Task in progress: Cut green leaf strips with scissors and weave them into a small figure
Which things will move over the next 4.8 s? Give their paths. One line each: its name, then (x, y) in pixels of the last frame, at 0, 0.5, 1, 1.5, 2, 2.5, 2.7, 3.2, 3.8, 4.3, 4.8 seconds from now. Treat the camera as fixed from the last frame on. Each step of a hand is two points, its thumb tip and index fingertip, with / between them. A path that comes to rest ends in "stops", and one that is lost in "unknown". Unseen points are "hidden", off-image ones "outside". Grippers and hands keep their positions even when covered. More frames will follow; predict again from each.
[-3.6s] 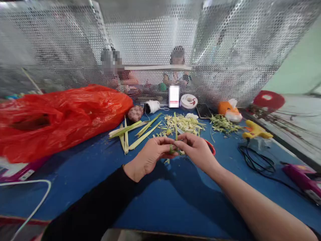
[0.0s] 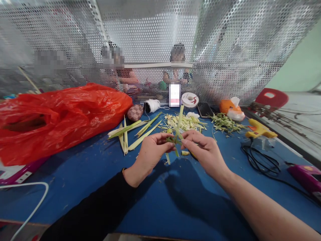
right hand: (183, 141)/(183, 151) (184, 145)/(185, 155) (184, 147)/(185, 157) (180, 144)/(181, 153) (181, 145)/(181, 152) (178, 142)/(178, 152) (176, 142)/(175, 151) (179, 141)/(178, 146) (178, 143)/(177, 150) (178, 143)/(172, 141) (180, 142)/(179, 148)

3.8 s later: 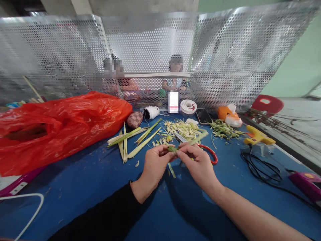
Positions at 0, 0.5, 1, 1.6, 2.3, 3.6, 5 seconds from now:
partly woven green leaf figure: (173, 149) (171, 149) (174, 149) (175, 151) (175, 150) (187, 172) (181, 161)
left hand: (179, 153)/(177, 148) (175, 148)/(173, 147) (178, 149)/(175, 144) (180, 154)/(182, 150) (175, 146)/(181, 151) (195, 167)/(191, 175) (184, 156)/(189, 162)
right hand: (178, 151)/(177, 158) (178, 151)/(172, 149) (180, 150)/(179, 156) (181, 152)/(181, 158) (181, 150)/(176, 148) (178, 157)/(179, 161) (183, 143)/(184, 150)

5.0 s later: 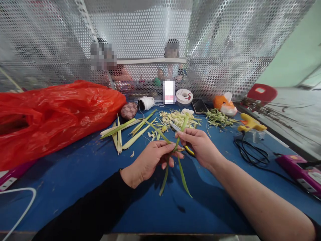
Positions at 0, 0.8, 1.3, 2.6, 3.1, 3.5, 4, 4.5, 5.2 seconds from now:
partly woven green leaf figure: (175, 149) (168, 140) (165, 141) (167, 138) (174, 148) (175, 152) (173, 147) (175, 151) (168, 141)
left hand: (177, 145)/(182, 150) (171, 136)/(171, 143) (171, 141)/(168, 143) (172, 141)/(171, 138) (182, 148)/(178, 155) (182, 155)/(181, 159) (182, 151)/(178, 161) (186, 161)/(180, 169) (165, 131)/(172, 143)
right hand: (177, 132)/(178, 139) (171, 141)/(177, 145) (177, 141)/(181, 148) (178, 134)/(181, 145) (173, 136)/(181, 144) (178, 130)/(182, 121) (170, 143)/(173, 147) (172, 143)/(174, 148) (175, 138)/(181, 146)

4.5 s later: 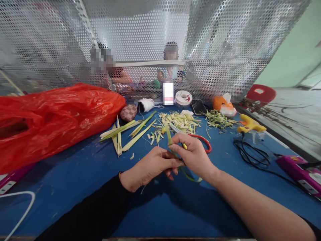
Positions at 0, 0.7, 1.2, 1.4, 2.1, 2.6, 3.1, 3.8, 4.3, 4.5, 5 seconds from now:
partly woven green leaf figure: (174, 153) (167, 143) (165, 143) (165, 143) (172, 149) (167, 154) (170, 155) (166, 143) (164, 143) (163, 143) (163, 140)
left hand: (185, 163)/(179, 171) (165, 132)/(172, 145) (172, 142)/(171, 145) (172, 141)/(171, 144) (180, 153)/(178, 157) (177, 162)/(178, 168) (187, 165)/(182, 170) (167, 138)/(170, 141) (169, 140)/(167, 142) (168, 139)/(167, 141) (167, 141)/(165, 138)
right hand: (172, 145)/(173, 150) (174, 140)/(180, 148) (174, 145)/(180, 153) (174, 146)/(180, 154) (170, 142)/(175, 149) (167, 150)/(167, 155) (168, 147)/(170, 152) (171, 148)/(169, 148) (174, 148)/(176, 155) (172, 149)/(175, 156) (170, 148)/(173, 155)

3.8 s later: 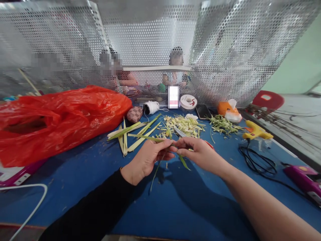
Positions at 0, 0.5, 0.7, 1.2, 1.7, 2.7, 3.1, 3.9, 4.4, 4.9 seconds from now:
partly woven green leaf figure: (172, 145) (169, 146) (168, 145) (169, 143) (169, 143) (184, 145) (179, 151) (178, 156) (173, 146) (162, 137)
left hand: (173, 141)/(176, 144) (174, 142)/(172, 145) (173, 142)/(173, 144) (173, 143)/(170, 141) (172, 141)/(171, 142) (170, 133)/(179, 142) (185, 154)/(184, 157) (184, 155)/(185, 161) (174, 139)/(178, 143) (166, 129)/(167, 134)
right hand: (176, 151)/(174, 151) (179, 151)/(181, 158) (177, 151)/(180, 159) (175, 150)/(177, 158) (174, 150)/(177, 157) (184, 136)/(188, 142) (176, 145)/(183, 151) (174, 149)/(178, 151) (174, 159)/(169, 160) (166, 162)/(159, 157)

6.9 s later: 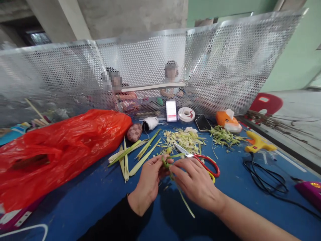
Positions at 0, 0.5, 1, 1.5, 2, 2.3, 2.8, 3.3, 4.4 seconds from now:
partly woven green leaf figure: (168, 165) (174, 171) (171, 171) (177, 174) (177, 173) (177, 174) (178, 171) (180, 168) (178, 168)
left hand: (169, 155)/(169, 157) (178, 160)/(180, 166) (176, 159)/(176, 163) (182, 165)/(180, 170) (181, 165)/(177, 169) (182, 167)/(178, 170) (179, 169)/(180, 168) (185, 173)/(181, 167) (180, 168)/(178, 166)
right hand: (177, 174)/(170, 170) (183, 169)/(176, 167) (175, 178)/(170, 180) (178, 164)/(183, 170) (181, 165)/(182, 170) (180, 164)/(184, 172) (181, 163)/(184, 169) (181, 161)/(188, 171) (178, 160)/(182, 168)

